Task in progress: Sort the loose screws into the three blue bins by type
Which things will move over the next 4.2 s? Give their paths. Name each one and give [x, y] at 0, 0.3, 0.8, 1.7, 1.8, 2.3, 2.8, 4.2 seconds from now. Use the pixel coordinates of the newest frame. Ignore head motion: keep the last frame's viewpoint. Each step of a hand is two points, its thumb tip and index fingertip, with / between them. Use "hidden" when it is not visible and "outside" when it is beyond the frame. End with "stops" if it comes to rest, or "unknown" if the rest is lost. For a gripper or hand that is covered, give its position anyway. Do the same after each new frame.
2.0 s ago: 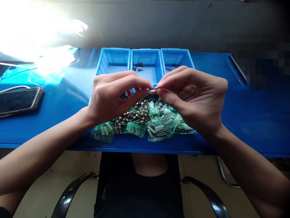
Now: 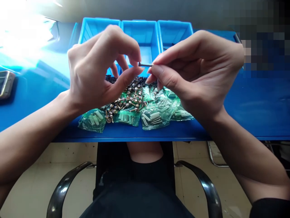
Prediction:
long black screw: [145, 65] [145, 65] [189, 22] hidden hidden hidden hidden hidden
left hand: [140, 71]/[137, 62] [142, 73]/[141, 64] [120, 48]/[125, 53] [123, 56]/[127, 62] [122, 55]/[127, 60] [125, 56]/[126, 57] [125, 57]/[125, 58] [140, 76]/[139, 67]
right hand: [146, 75]/[156, 65] [150, 70]/[155, 66] [194, 19]/[201, 12] [149, 88]/[140, 89] [148, 89]/[140, 89] [147, 88]/[136, 82] [147, 88]/[138, 84] [155, 68]/[153, 65]

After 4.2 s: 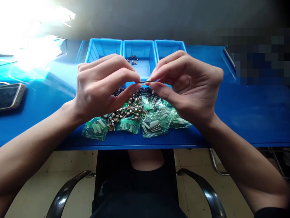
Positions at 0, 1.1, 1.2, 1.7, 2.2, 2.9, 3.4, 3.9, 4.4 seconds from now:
left hand: [140, 90]/[139, 82] [140, 86]/[137, 84] [139, 85]/[138, 80] [139, 85]/[138, 83] [139, 84]/[138, 82] [141, 87]/[142, 86] [140, 86]/[140, 84] [128, 74]/[127, 75] [130, 76]/[127, 79]
right hand: [153, 83]/[151, 82] [151, 84]/[152, 83] [150, 85]/[152, 84] [149, 90]/[148, 84] [152, 88]/[137, 75] [149, 92]/[140, 84] [156, 85]/[149, 82] [161, 79]/[153, 80] [148, 97]/[140, 97]

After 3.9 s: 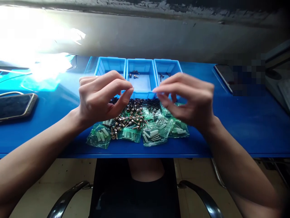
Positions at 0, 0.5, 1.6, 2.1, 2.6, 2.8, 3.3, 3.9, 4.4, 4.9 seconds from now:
left hand: [131, 90]/[130, 91] [133, 92]/[131, 94] [131, 90]/[128, 92] [133, 91]/[130, 94] [133, 91]/[129, 94] [133, 93]/[132, 94] [140, 100]/[139, 96] [146, 106]/[143, 103] [142, 103]/[141, 103] [137, 101]/[137, 100]
right hand: [160, 94]/[153, 94] [148, 108]/[141, 108] [149, 100]/[150, 102] [153, 101]/[146, 96] [151, 103]/[144, 103] [152, 97]/[152, 99] [148, 101]/[146, 99] [147, 103]/[144, 104] [148, 103]/[144, 103] [150, 100]/[148, 100]

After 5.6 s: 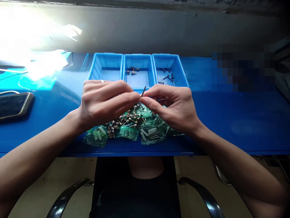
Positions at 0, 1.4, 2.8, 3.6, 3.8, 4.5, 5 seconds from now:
brass hex-head screw: hidden hidden hidden [146, 93] [149, 70] hidden hidden
left hand: [139, 99]/[139, 99] [137, 100]/[139, 97] [126, 86]/[128, 88] [126, 84]/[125, 85] [127, 86]/[125, 86] [127, 87]/[127, 89] [140, 102]/[141, 91]
right hand: [137, 100]/[140, 103] [147, 96]/[143, 99] [144, 106]/[139, 108] [149, 99]/[148, 92] [153, 90]/[149, 74] [150, 97]/[142, 97] [148, 95]/[142, 95]

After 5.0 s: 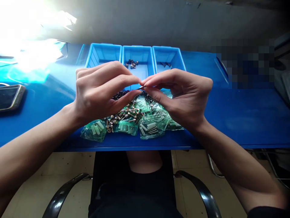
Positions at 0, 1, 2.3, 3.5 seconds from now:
left hand: [139, 94]/[141, 83] [135, 87]/[135, 85] [136, 90]/[136, 85] [137, 89]/[131, 91]
right hand: [149, 87]/[143, 87] [147, 86]/[146, 83] [149, 87]/[141, 81] [143, 98]/[134, 80]

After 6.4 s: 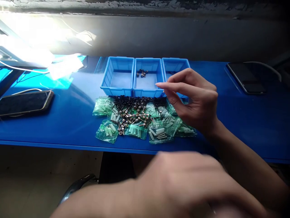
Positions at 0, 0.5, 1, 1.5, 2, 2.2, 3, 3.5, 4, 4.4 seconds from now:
long black screw: hidden [154, 67] [147, 86] [149, 87] [149, 85] [174, 59] hidden hidden hidden hidden
brass hex-head screw: hidden hidden hidden hidden hidden hidden hidden [151, 99] [151, 70] hidden
left hand: [210, 178]/[225, 185] [155, 71]/[159, 64] [143, 88]/[145, 87] [142, 89]/[144, 86] [141, 87]/[147, 83] [136, 82]/[147, 71] [132, 82]/[139, 79] [131, 79]/[137, 77] [130, 77]/[137, 77] [131, 80]/[136, 80]
right hand: [167, 90]/[154, 88] [153, 66]/[157, 67] [149, 90]/[150, 84] [155, 91]/[156, 87] [158, 86]/[157, 85] [183, 60]/[181, 59] [148, 108]/[143, 109] [152, 100]/[152, 101] [166, 76]/[162, 60] [162, 102]/[153, 105]

